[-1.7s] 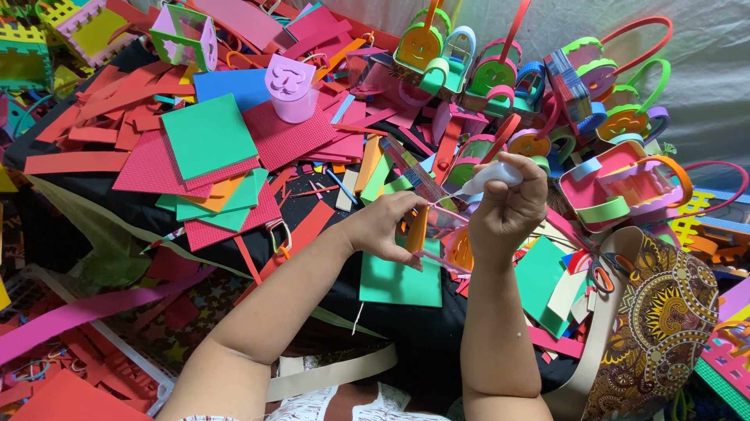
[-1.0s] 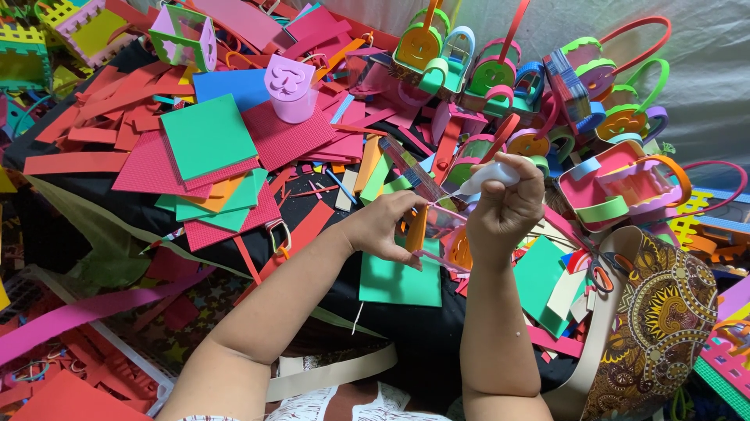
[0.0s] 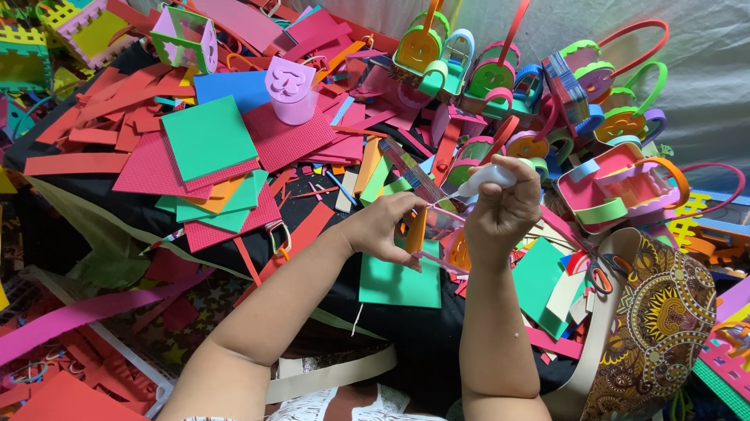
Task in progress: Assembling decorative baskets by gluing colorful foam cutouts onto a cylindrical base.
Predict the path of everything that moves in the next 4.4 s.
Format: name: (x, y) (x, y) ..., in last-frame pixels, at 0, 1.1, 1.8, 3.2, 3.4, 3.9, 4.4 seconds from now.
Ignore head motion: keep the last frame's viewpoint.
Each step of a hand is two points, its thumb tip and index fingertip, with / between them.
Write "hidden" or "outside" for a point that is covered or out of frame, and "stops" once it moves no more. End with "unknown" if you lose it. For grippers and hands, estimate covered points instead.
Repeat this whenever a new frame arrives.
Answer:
white glue bottle with thin nozzle: (486, 180) (489, 184) (491, 189) (484, 200) (488, 201) (483, 206) (492, 208)
right hand: (487, 188)/(495, 157) (488, 191)/(496, 162) (493, 200)/(498, 169) (485, 209)/(486, 179) (493, 211)/(494, 178) (486, 218)/(486, 186) (501, 219)/(497, 184)

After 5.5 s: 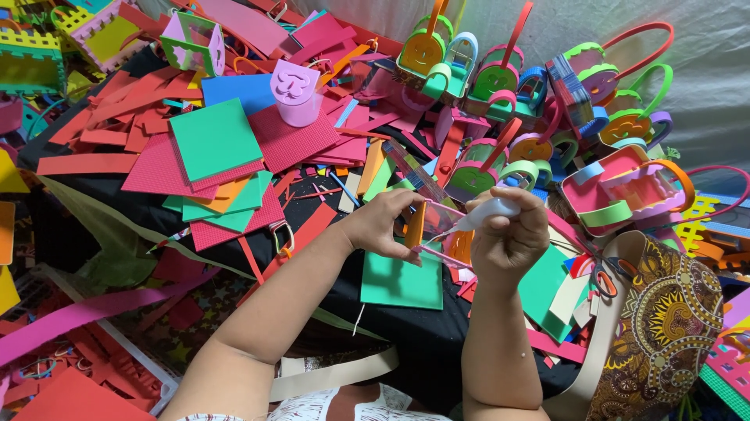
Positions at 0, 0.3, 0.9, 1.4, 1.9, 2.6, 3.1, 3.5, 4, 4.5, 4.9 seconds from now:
white glue bottle with thin nozzle: (490, 212) (488, 213) (500, 216) (500, 215) (503, 216) (511, 216) (526, 217) (519, 218) (534, 219) (538, 217) (543, 218)
right hand: (496, 228)/(494, 192) (492, 228)/(490, 194) (510, 230)/(507, 195) (507, 230)/(504, 196) (508, 230)/(506, 196) (524, 230)/(519, 196) (547, 230)/(536, 195) (533, 227)/(527, 194) (550, 231)/(545, 198) (555, 229)/(548, 196) (559, 229)/(553, 196)

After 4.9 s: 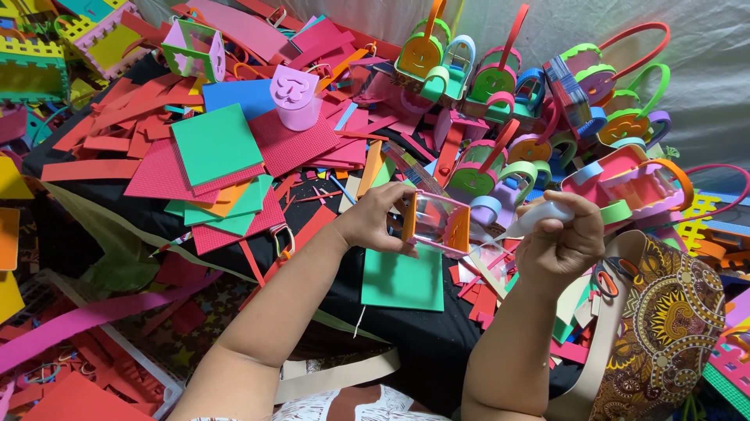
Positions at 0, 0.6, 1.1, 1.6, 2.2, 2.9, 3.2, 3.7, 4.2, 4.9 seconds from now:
white glue bottle with thin nozzle: (540, 218) (542, 217) (537, 216) (543, 215) (547, 214) (547, 212) stops
right hand: (556, 228)/(550, 196) (559, 226)/(552, 193) (555, 223)/(548, 192) (558, 228)/(556, 193) (569, 223)/(565, 192) (565, 220)/(565, 194) (563, 214)/(565, 191) (572, 218)/(576, 193) (562, 216)/(567, 191) (563, 209)/(573, 191)

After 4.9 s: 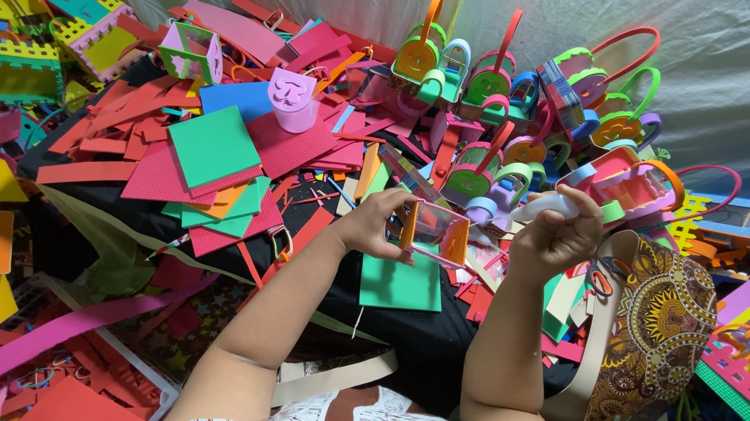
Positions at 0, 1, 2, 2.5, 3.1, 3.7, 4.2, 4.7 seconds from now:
white glue bottle with thin nozzle: (546, 208) (548, 210) (541, 209) (530, 209) (526, 209) (524, 210) stops
right hand: (558, 210)/(567, 192) (563, 211)/(571, 193) (554, 212)/(560, 192) (543, 212)/(548, 190) (537, 211)/(543, 190) (535, 212)/(543, 190) (530, 213)/(534, 188) (530, 214)/(536, 188)

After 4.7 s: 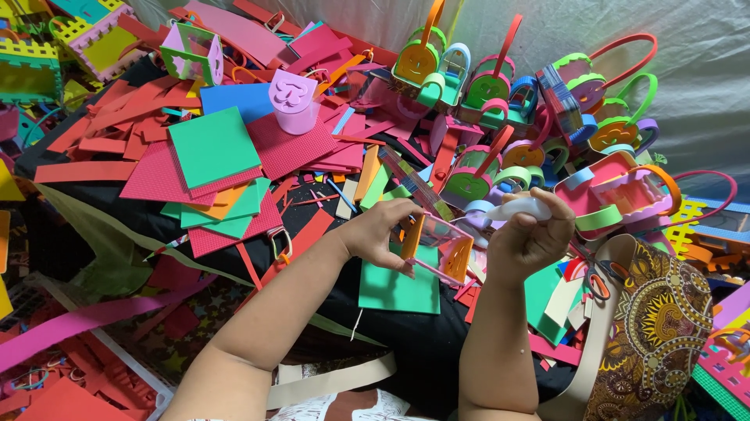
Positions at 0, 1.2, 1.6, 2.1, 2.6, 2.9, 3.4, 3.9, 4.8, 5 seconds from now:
white glue bottle with thin nozzle: (519, 209) (506, 209) (503, 208) (590, 205) (557, 263) hidden hidden hidden (512, 258) (512, 258)
clear basket with orange and pink foam panels: (438, 248) (439, 250) (439, 251) (435, 226) (420, 196) (427, 197) (431, 209) (439, 227) (395, 250) (393, 256)
left hand: (413, 273)/(427, 218) (412, 276)/(429, 219) (412, 277)/(429, 220) (411, 255)/(418, 200) (412, 224)/(400, 166) (415, 232)/(405, 172) (419, 232)/(409, 170) (426, 233)/(419, 183) (387, 195)/(395, 187) (374, 202)/(382, 197)
right hand: (530, 216)/(536, 190) (515, 217)/(519, 189) (512, 219)/(518, 189) (589, 211)/(624, 216) (564, 261)/(574, 255) (507, 241)/(530, 218) (496, 225)/(479, 174) (494, 227)/(446, 180) (393, 276)/(402, 208) (389, 285)/(399, 216)

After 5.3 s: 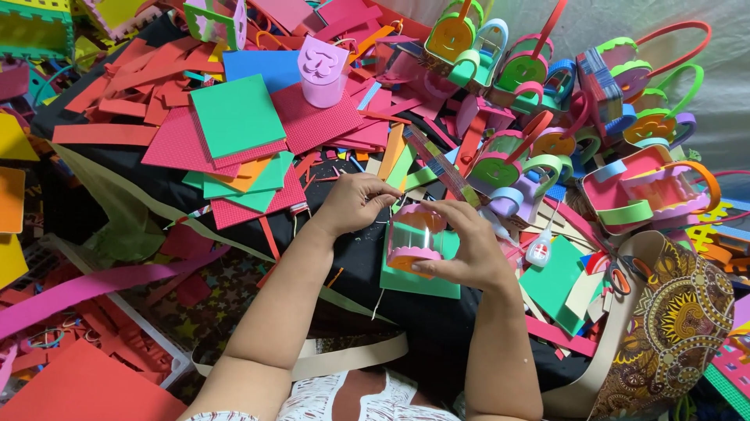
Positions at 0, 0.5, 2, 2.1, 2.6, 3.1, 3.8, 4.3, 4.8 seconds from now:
left hand: (393, 193)/(400, 193) (394, 199)/(402, 199) (405, 225)/(409, 205) (404, 226)/(407, 205) (404, 224)/(408, 206) (404, 226)/(408, 206) (403, 225)/(406, 207) (402, 219)/(404, 208) (376, 219)/(380, 213)

